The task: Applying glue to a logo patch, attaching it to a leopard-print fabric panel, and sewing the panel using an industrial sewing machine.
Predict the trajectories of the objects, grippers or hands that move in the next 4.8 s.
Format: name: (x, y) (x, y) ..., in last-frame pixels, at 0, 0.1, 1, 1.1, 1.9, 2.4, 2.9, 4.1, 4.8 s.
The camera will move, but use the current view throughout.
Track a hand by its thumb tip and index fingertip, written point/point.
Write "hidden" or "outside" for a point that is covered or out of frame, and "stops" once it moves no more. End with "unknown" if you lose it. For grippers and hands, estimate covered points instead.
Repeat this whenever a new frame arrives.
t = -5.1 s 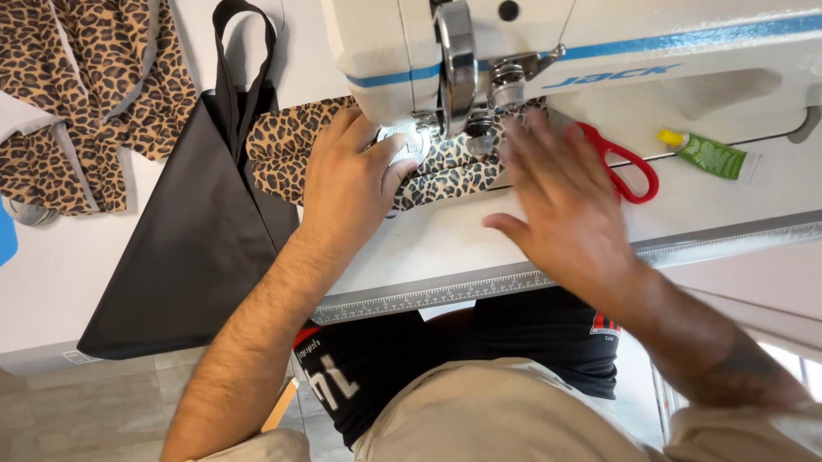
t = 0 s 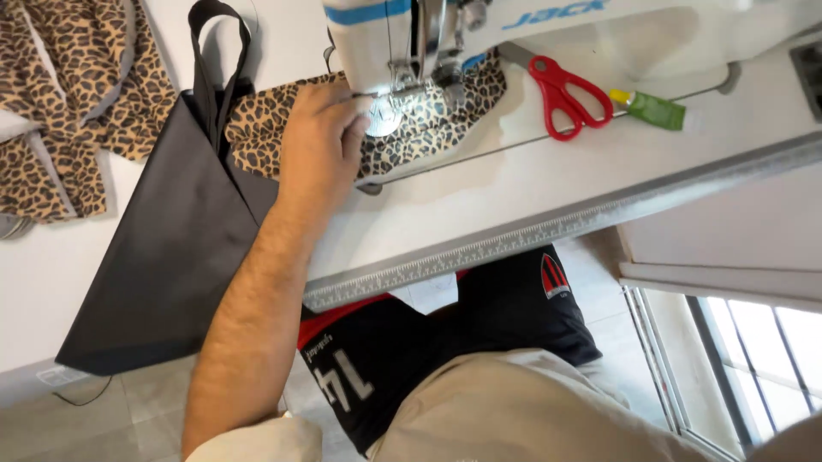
leopard-print fabric panel: (372, 126) (367, 120) (381, 113) (385, 114) (385, 114) (385, 114) (383, 121) (373, 125) (374, 124)
black fabric pieces with straps: (173, 244) (173, 244) (232, 221) (241, 218) (170, 216) (99, 164) (129, 182) stops
left hand: (363, 119)/(368, 97) (350, 114)/(358, 87) (264, 42)/(270, 27) (244, 35)/(247, 18) (240, 281)/(182, 214) (152, 247)/(150, 198) (334, 197)/(324, 173) (408, 187)/(391, 115) (405, 192)/(390, 119)

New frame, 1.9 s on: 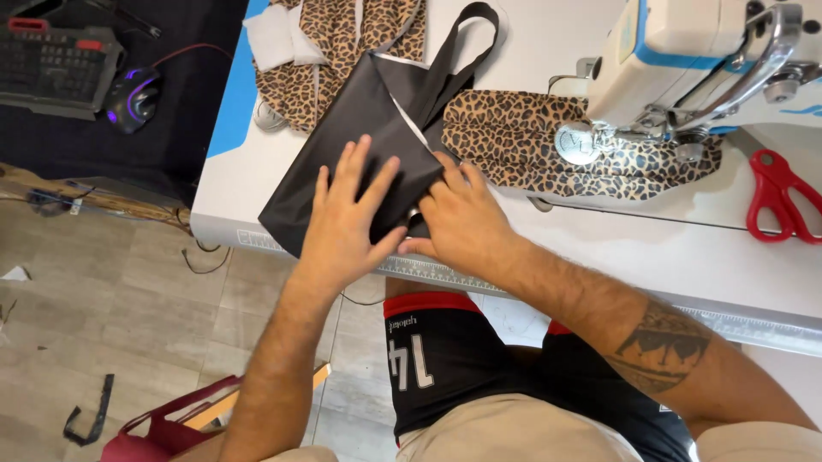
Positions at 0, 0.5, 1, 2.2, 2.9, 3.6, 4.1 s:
leopard-print fabric panel: (574, 151) (574, 151) (571, 155) (558, 155) stops
black fabric pieces with straps: (360, 160) (332, 104) (341, 124) stops
left hand: (401, 230)/(396, 161) (350, 176)/(374, 141) (526, 197)/(526, 175) (574, 218)/(587, 152) (568, 221)/(583, 155) (580, 233)/(588, 152) (579, 216)/(588, 142)
right hand: (398, 254)/(425, 196) (500, 297)/(507, 238) (604, 236)/(632, 192) (579, 248)/(601, 171) (579, 252)/(601, 172) (587, 248)/(608, 164) (581, 252)/(603, 174)

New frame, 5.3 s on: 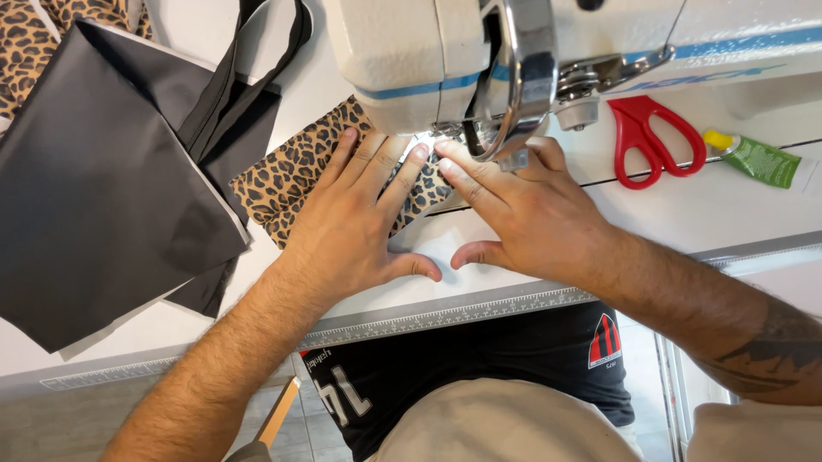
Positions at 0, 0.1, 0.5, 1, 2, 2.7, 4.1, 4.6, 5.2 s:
leopard-print fabric panel: (392, 157) (389, 155) (396, 157) (401, 157) (406, 151) (413, 151) stops
left hand: (448, 285)/(419, 148) (453, 284)/(420, 146) (488, 281)/(422, 144) (424, 278)/(410, 145) (461, 292)/(413, 147) (463, 279)/(405, 142) (498, 261)/(417, 145) (428, 284)/(415, 143) (477, 290)/(422, 148)
right hand: (451, 265)/(449, 162) (458, 255)/(460, 159) (467, 216)/(497, 160) (448, 256)/(453, 193) (458, 236)/(466, 177) (451, 248)/(458, 186) (468, 218)/(474, 157) (459, 226)/(477, 172) (466, 203)/(496, 161)

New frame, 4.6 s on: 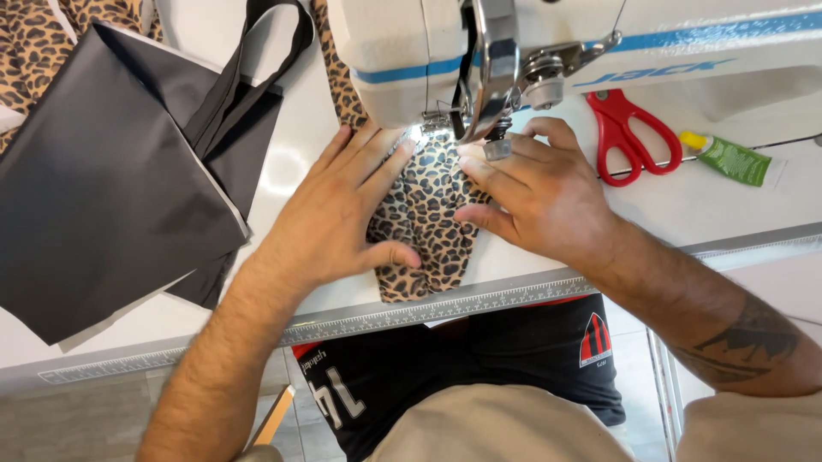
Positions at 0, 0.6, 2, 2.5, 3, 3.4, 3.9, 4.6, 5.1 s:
black fabric pieces with straps: (122, 182) (122, 182) outside outside outside (31, 101) stops
left hand: (420, 269)/(409, 140) (468, 280)/(416, 144) outside (44, 66)/outside (191, 112)/(96, 49) (418, 234)/(395, 149) (435, 266)/(410, 146) (437, 269)/(410, 147) (448, 279)/(413, 149)
right hand: (450, 217)/(467, 167) (457, 198)/(486, 159) (470, 189)/(475, 131) (472, 190)/(485, 139) (467, 192)/(485, 150) (463, 212)/(471, 164) (460, 202)/(487, 165) (461, 189)/(508, 172) (462, 184)/(502, 156)

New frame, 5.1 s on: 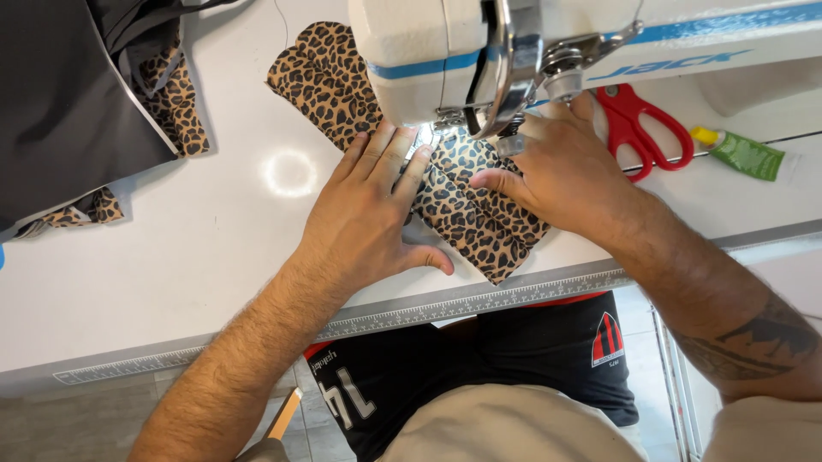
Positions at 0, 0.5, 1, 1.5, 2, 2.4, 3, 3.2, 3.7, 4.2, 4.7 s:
leopard-print fabric panel: (417, 149) (417, 149) (409, 138) (409, 137) (416, 133) (419, 131) (422, 134) (420, 137) (415, 138) stops
left hand: (459, 279)/(423, 150) (478, 272)/(419, 145) (437, 259)/(409, 137) (427, 273)/(416, 150) (464, 280)/(418, 147) (493, 270)/(418, 145) (433, 244)/(400, 135) (424, 260)/(416, 149) (450, 278)/(415, 150) (487, 272)/(419, 150) (489, 256)/(413, 142)
right hand: (471, 184)/(510, 156) (499, 152)/(491, 114) (455, 217)/(457, 171) (439, 235)/(431, 168) (452, 224)/(438, 162) (462, 211)/(444, 158) (441, 224)/(434, 175) (438, 229)/(429, 164) (445, 224)/(435, 159) (447, 224)/(454, 169) (462, 192)/(487, 169)

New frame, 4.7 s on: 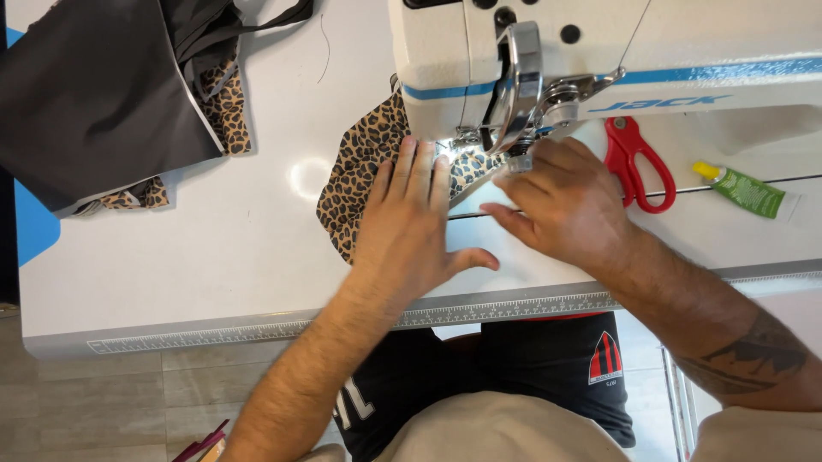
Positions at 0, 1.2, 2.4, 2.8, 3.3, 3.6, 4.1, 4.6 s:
leopard-print fabric panel: (439, 151) (420, 162) (427, 160) (427, 157) (433, 156) (422, 168) (416, 177) (416, 177)
left hand: (500, 265)/(438, 154) (338, 151)/(359, 123) (434, 266)/(439, 162) (454, 282)/(438, 164) (491, 279)/(441, 161) (394, 290)/(353, 191) (404, 346)/(369, 268) (419, 339)/(384, 265)
right hand: (480, 202)/(504, 183) (522, 170)/(536, 188) (447, 242)/(454, 185) (456, 242)/(460, 181) (464, 229)/(467, 181) (480, 215)/(499, 208) (476, 222)/(499, 220) (495, 286)/(509, 270)

